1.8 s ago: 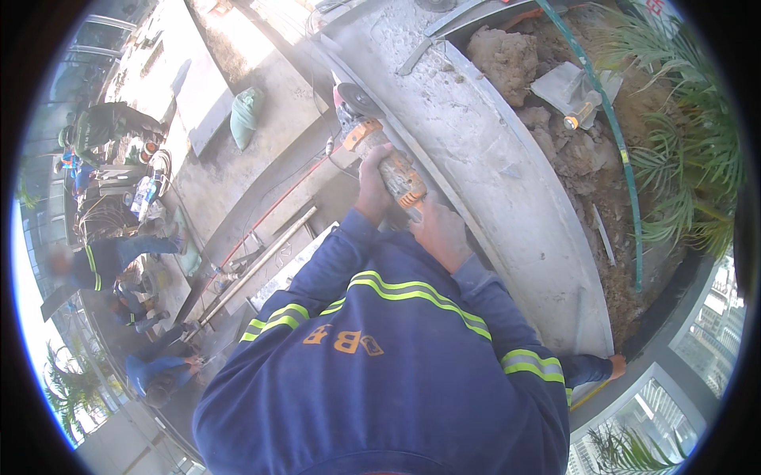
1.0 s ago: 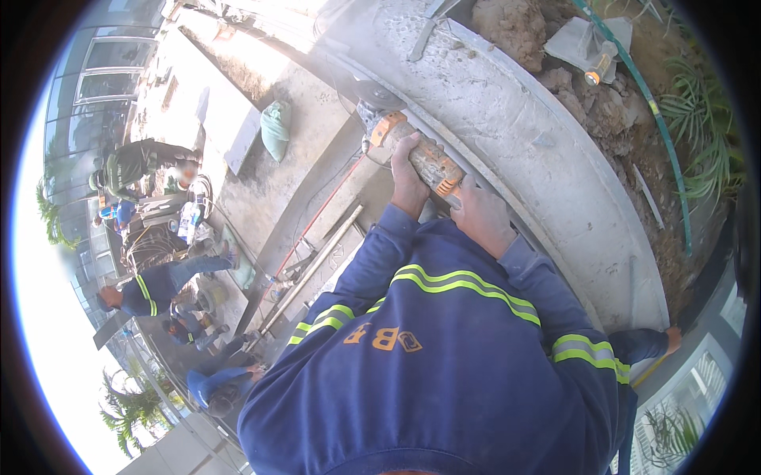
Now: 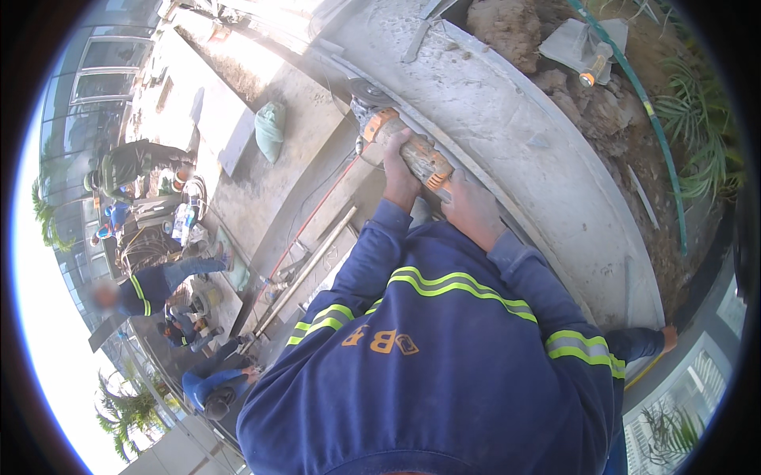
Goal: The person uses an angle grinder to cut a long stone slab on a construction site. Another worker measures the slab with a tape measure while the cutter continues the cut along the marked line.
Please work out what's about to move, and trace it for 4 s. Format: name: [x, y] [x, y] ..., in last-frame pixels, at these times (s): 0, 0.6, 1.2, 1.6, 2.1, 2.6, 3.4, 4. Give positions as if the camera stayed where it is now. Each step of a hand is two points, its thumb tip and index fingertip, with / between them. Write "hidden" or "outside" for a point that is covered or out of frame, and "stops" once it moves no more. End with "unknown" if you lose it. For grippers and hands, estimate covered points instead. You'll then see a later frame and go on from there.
right hand: [446, 204]/[457, 186] [451, 213]/[464, 196] [450, 206]/[461, 189] [452, 216]/[466, 198] [451, 207]/[464, 192] [455, 217]/[468, 198] stops

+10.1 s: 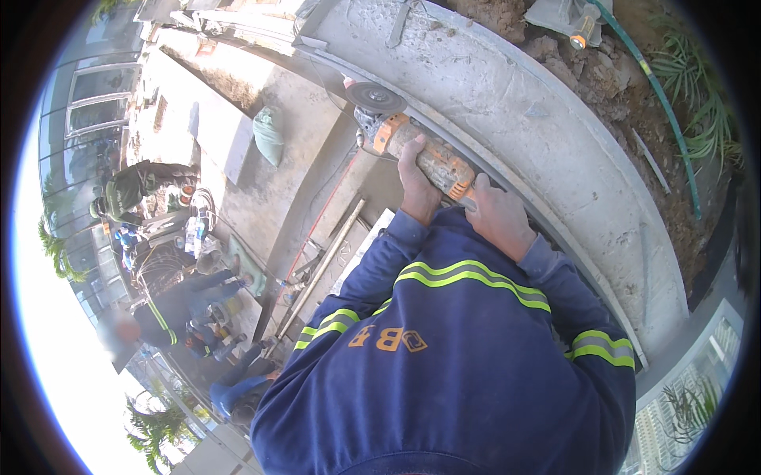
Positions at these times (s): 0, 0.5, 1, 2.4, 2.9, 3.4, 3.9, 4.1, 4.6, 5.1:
orange angle grinder: [416, 148] [418, 148] [408, 135] [327, 123] [348, 107] [375, 114] [399, 131] [408, 152] [451, 241] [474, 251]
left hand: [419, 138]/[428, 135] [420, 138]/[431, 136] [411, 125]/[422, 123] [307, 93]/[319, 85] [340, 80]/[348, 67] [367, 86]/[385, 81] [389, 103]/[409, 101] [390, 128]/[410, 121] [436, 227]/[441, 209] [463, 240]/[470, 225]
right hand: [472, 211]/[484, 190] [473, 210]/[484, 190] [462, 194]/[472, 174] [555, 152]/[557, 161] [557, 148]/[559, 156] [557, 155]/[558, 163] [558, 158]/[559, 165] [555, 159]/[557, 164] [557, 186]/[560, 180] [562, 185]/[562, 178]

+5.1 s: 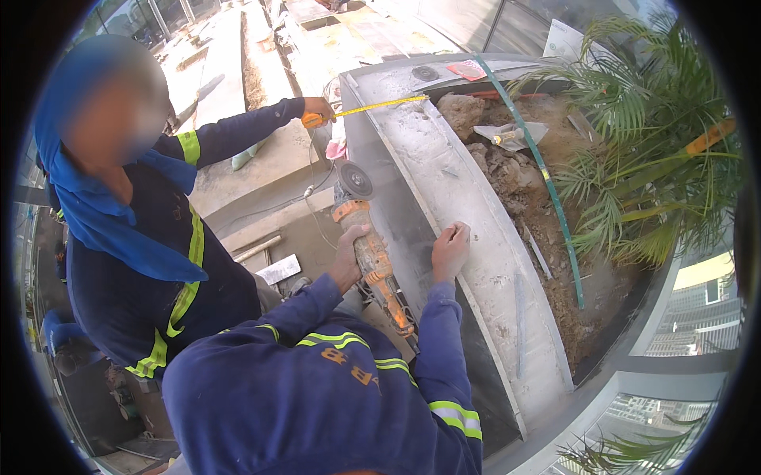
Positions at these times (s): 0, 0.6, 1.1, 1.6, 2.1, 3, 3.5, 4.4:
orange angle grinder: [369, 247] [370, 225] [369, 218] [372, 244] [379, 244] [400, 219] [400, 224] [412, 246]
left hand: [366, 227]/[374, 229] [371, 216]/[379, 217] [371, 208]/[377, 209] [372, 232]/[378, 233] [381, 233]/[386, 233] [410, 216]/[412, 214] [408, 221]/[412, 219] [420, 244]/[422, 237]
right hand: [453, 227]/[455, 226] [459, 245]/[464, 245] [464, 245]/[469, 247] [452, 226]/[455, 225] [452, 233]/[456, 231] [463, 242]/[467, 245] [464, 243]/[468, 245] [392, 320]/[417, 321]

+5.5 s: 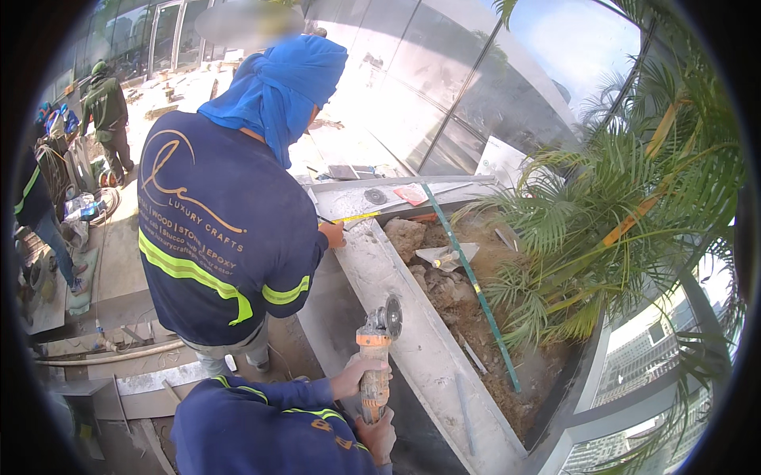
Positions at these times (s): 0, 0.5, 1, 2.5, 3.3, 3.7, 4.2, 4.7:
orange angle grinder: [375, 366] [373, 368] [365, 361] [336, 319] [317, 270] stops
left hand: [384, 364]/[385, 359] [382, 367]/[384, 361] [376, 361]/[376, 356] [341, 313]/[343, 312] [321, 261]/[327, 264] stops
right hand: [357, 416]/[385, 409] [358, 418]/[384, 409] [356, 413]/[381, 403] [347, 370]/[367, 351] [330, 314]/[342, 307] stops

